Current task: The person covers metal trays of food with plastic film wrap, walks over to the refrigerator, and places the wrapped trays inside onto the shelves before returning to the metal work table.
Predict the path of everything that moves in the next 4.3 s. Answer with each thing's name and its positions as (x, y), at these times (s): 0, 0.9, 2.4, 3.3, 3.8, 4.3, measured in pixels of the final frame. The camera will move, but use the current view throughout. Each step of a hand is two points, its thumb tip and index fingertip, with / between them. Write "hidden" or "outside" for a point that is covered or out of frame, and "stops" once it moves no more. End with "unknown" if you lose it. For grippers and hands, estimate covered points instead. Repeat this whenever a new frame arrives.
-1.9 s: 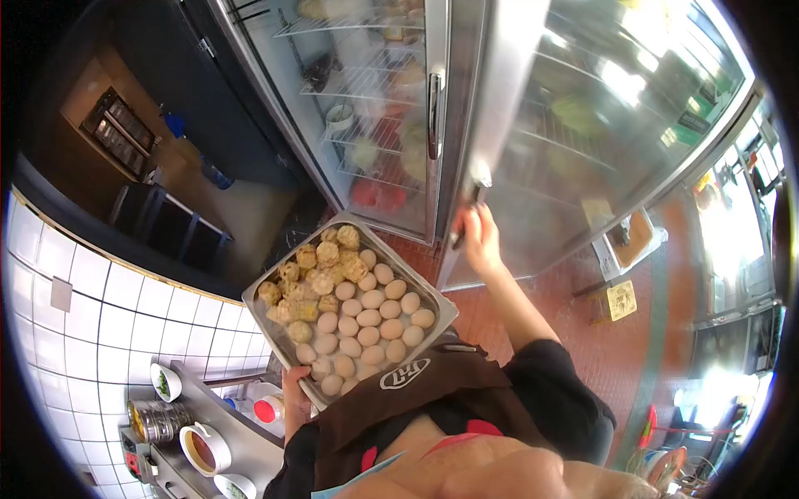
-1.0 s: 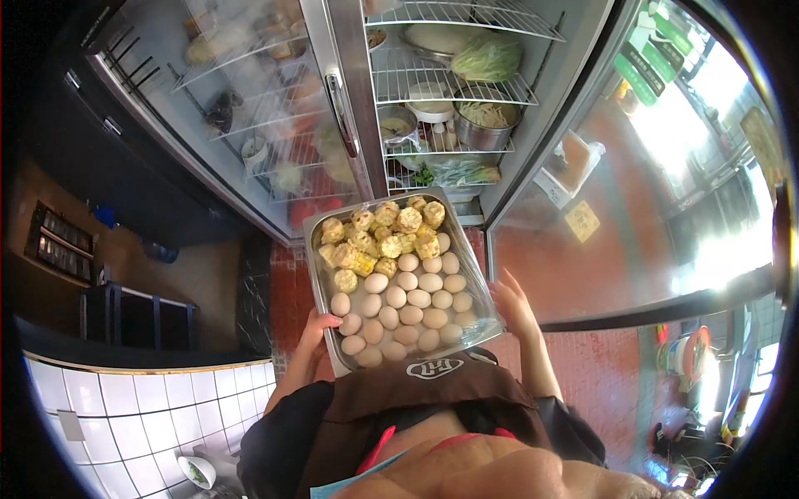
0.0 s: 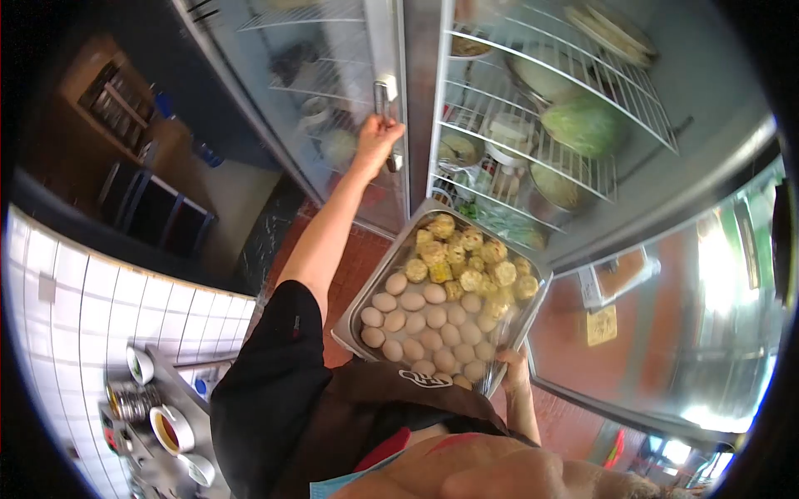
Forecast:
metal tray of eggs and corn: (443, 299) (445, 301) (453, 248) (458, 251) (478, 263) hidden
plain glass fridge door with metal handle: (322, 100) (185, 392) (185, 392) (185, 392) (185, 392) hidden
left hand: (402, 127)/(392, 126) (344, 373)/(339, 354) (384, 212)/(387, 194) (394, 295)/(409, 292) (404, 287)/(415, 277) (492, 348)/(500, 349)
right hand: (502, 353)/(500, 333) (519, 331)/(507, 310) (443, 358)/(449, 338) (438, 337)/(447, 312) (443, 405)/(441, 396) (471, 420)/(473, 416)

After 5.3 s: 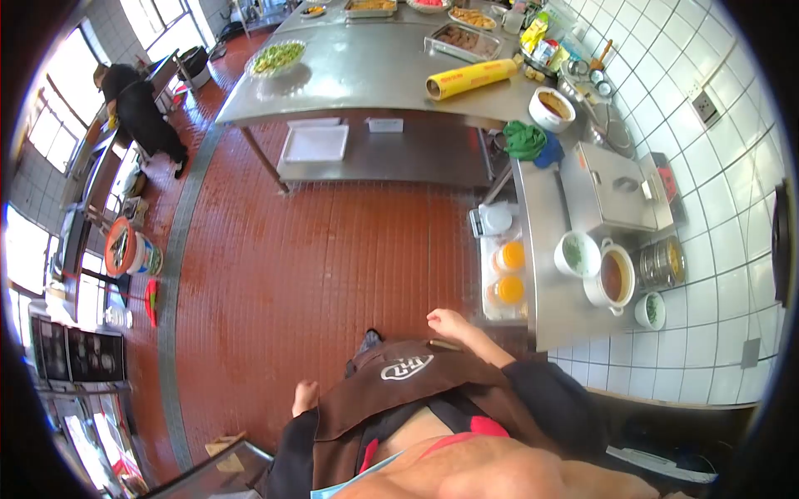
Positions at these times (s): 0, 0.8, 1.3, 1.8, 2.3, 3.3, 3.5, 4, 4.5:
metal tray of sweet potatoes: (463, 41) (463, 41) (465, 33) (460, 39) (399, 57) (351, 133) (350, 183) (392, 369) (401, 489)
yellow roll of plastic wrap: (472, 79) (472, 79) (472, 70) (476, 65) (471, 61) hidden hidden hidden hidden
left hand: (316, 384)/(312, 382) (412, 76)/(415, 77) (458, 48)/(456, 56) (441, 48)/(436, 49) (367, 64)/(363, 64) (361, 163)/(356, 166) (370, 211)/(371, 212) (437, 391)/(431, 396) outside/(447, 494)
right hand: (429, 322)/(429, 315) (462, 94)/(467, 85) (449, 71)/(454, 62) (453, 70)/(457, 64) (460, 56)/(460, 55) (373, 84)/(369, 85) (361, 120)/(354, 127) (346, 294)/(351, 301) (332, 429)/(337, 429)

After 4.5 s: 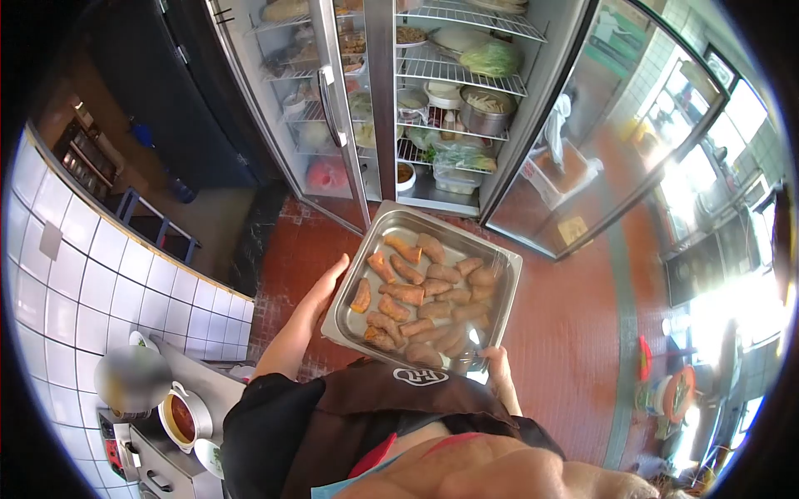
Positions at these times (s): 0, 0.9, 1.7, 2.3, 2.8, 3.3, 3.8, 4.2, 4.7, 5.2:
metal tray of sweet potatoes: (422, 293) (467, 56) (484, 17) (483, 12) (476, 20) (493, 14) stops
left hand: (351, 259)/(370, 272) (413, 80)/(422, 73) (433, 21)/(436, 24) (432, 32)/(431, 29) (433, 28)/(435, 29) (422, 38)/(420, 40) (515, 159)/(520, 161) (540, 340)/(543, 348) (516, 483)/(514, 487) outside
right hand: (483, 355)/(477, 351) (538, 92)/(526, 94) (517, 56)/(513, 56) (495, 65)/(499, 53) (486, 60)/(486, 50) (487, 63)/(488, 48) (473, 277)/(476, 283) (486, 379)/(487, 388) (412, 473)/(406, 475) (377, 383)/(379, 378)

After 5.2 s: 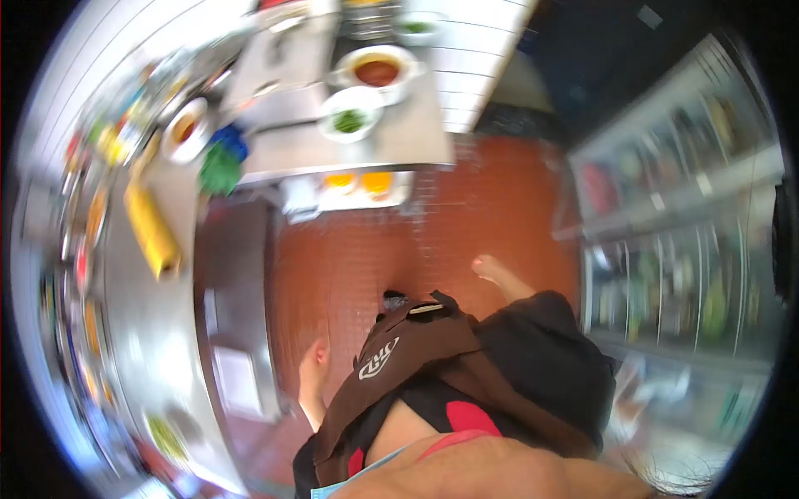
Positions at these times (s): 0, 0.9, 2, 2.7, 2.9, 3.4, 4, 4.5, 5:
plain glass fridge door with metal handle: (668, 143) (668, 143) (650, 144) (661, 148) (662, 151) (673, 167) stops
left hand: (328, 352)/(320, 341) (638, 219)/(638, 196) (686, 203)/(688, 187) (695, 219)/(698, 198) (698, 225)/(702, 204) (677, 258)/(679, 255) (532, 192)/(528, 187) (394, 161)/(387, 167) (353, 128)/(338, 135)
right hand: (471, 267)/(473, 268) outside outside unknown

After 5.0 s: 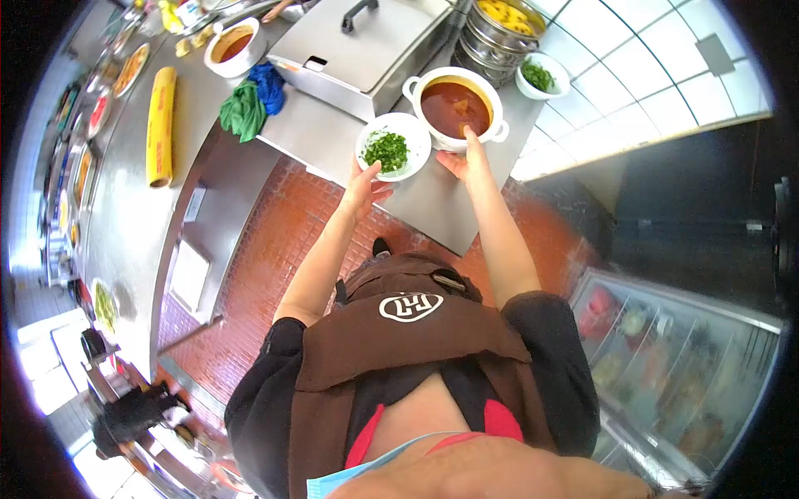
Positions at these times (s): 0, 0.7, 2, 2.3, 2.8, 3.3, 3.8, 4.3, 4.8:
yellow roll of plastic wrap: (160, 127) (160, 127) (160, 127) (160, 127) (160, 127) (157, 122) (182, 92) (183, 115) (162, 168)
white two-handled pot of red sauce: (456, 109) (468, 118) (136, 178) (137, 183) (132, 186) (132, 184) (135, 183) (130, 174) (124, 172)
white bowl of chopped green herbs: (392, 147) (367, 162) (129, 248) (119, 245) (105, 206) (101, 187) stops
left hand: (380, 164)/(366, 153) (349, 184)/(346, 161) (141, 260)/(139, 261) (130, 249)/(126, 255) (113, 213)/(110, 215) (109, 192)/(116, 196) (127, 199)/(129, 198) (118, 187)/(121, 185) (107, 187)/(108, 187)
right hand: (464, 126)/(455, 136) (466, 149)/(463, 147) (146, 170)/(151, 174) (143, 171)/(147, 174) (138, 174)/(145, 177) (148, 150)/(153, 120) (166, 107)/(178, 78) (176, 122)/(181, 96) (163, 153)/(151, 153)

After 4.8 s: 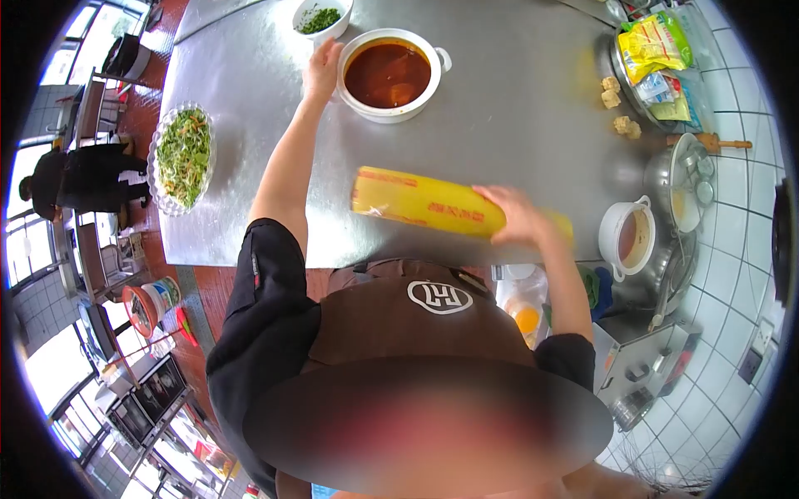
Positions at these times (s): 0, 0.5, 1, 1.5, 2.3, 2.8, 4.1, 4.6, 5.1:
yellow roll of plastic wrap: (459, 210) (417, 147) (420, 148) (419, 146) (423, 158) (430, 155) (419, 169) (419, 173) (415, 174)
left hand: (340, 49)/(336, 44) (322, 184)/(299, 159) (328, 197)/(306, 168) (328, 194)/(306, 165) (336, 186)/(339, 181) (317, 165)/(319, 157) (303, 152)/(306, 144) stops
right hand: (497, 238)/(479, 186) (407, 145)/(393, 126) (342, 172)/(343, 166) (340, 171)/(340, 163) (375, 177)/(379, 164) (395, 166)/(401, 159) (431, 160)/(440, 160) (437, 171)/(443, 160) (443, 161)/(450, 161)

